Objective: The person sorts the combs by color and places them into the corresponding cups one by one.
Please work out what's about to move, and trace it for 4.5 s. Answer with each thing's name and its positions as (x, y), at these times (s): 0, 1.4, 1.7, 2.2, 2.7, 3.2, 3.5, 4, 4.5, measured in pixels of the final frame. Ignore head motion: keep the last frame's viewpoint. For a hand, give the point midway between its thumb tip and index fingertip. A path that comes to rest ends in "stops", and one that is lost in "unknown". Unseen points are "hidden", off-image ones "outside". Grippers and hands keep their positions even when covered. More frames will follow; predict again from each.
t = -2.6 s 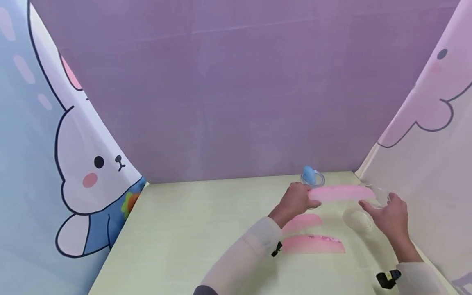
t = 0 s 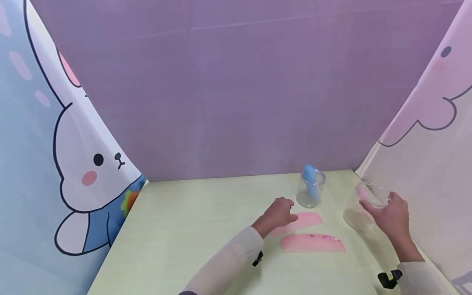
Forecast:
left hand: (294, 213) (276, 234) (275, 234) (275, 233) (275, 233) (274, 233) (274, 232) (274, 232) (276, 226)

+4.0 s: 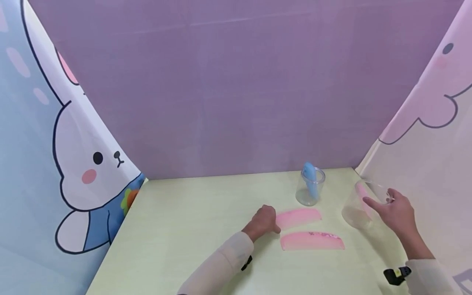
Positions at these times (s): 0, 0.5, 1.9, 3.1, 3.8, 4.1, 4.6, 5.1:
plain pink comb: (296, 217) (299, 214) (333, 195) (341, 194) (349, 187) (355, 187) (365, 198) (365, 198)
left hand: (274, 230) (276, 224) (304, 210) (317, 207) (332, 183) (343, 179) (359, 185) (344, 204)

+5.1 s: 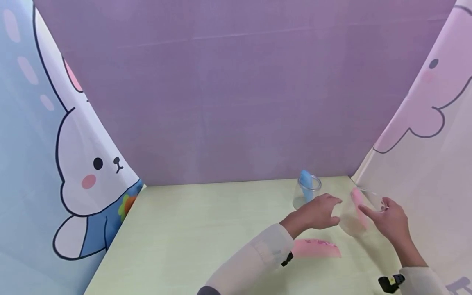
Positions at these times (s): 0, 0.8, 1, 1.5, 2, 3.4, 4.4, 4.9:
pink comb with flower print: (311, 248) (311, 248) (310, 248) (310, 249) (309, 248) (309, 247) (314, 238) (317, 225)
left hand: (340, 211) (293, 246) (290, 253) (288, 257) (286, 255) (284, 255) (288, 246) (292, 237)

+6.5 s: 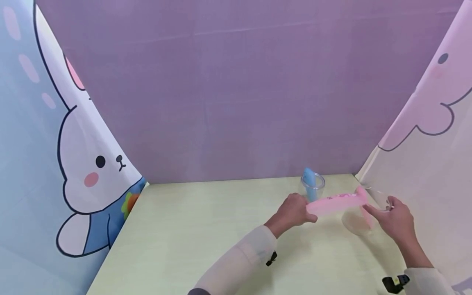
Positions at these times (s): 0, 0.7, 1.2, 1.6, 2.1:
pink comb with flower print: (335, 203) (340, 197) (341, 187) (345, 187) (351, 186)
left hand: (310, 217) (317, 206) (325, 188) (330, 185) (341, 181)

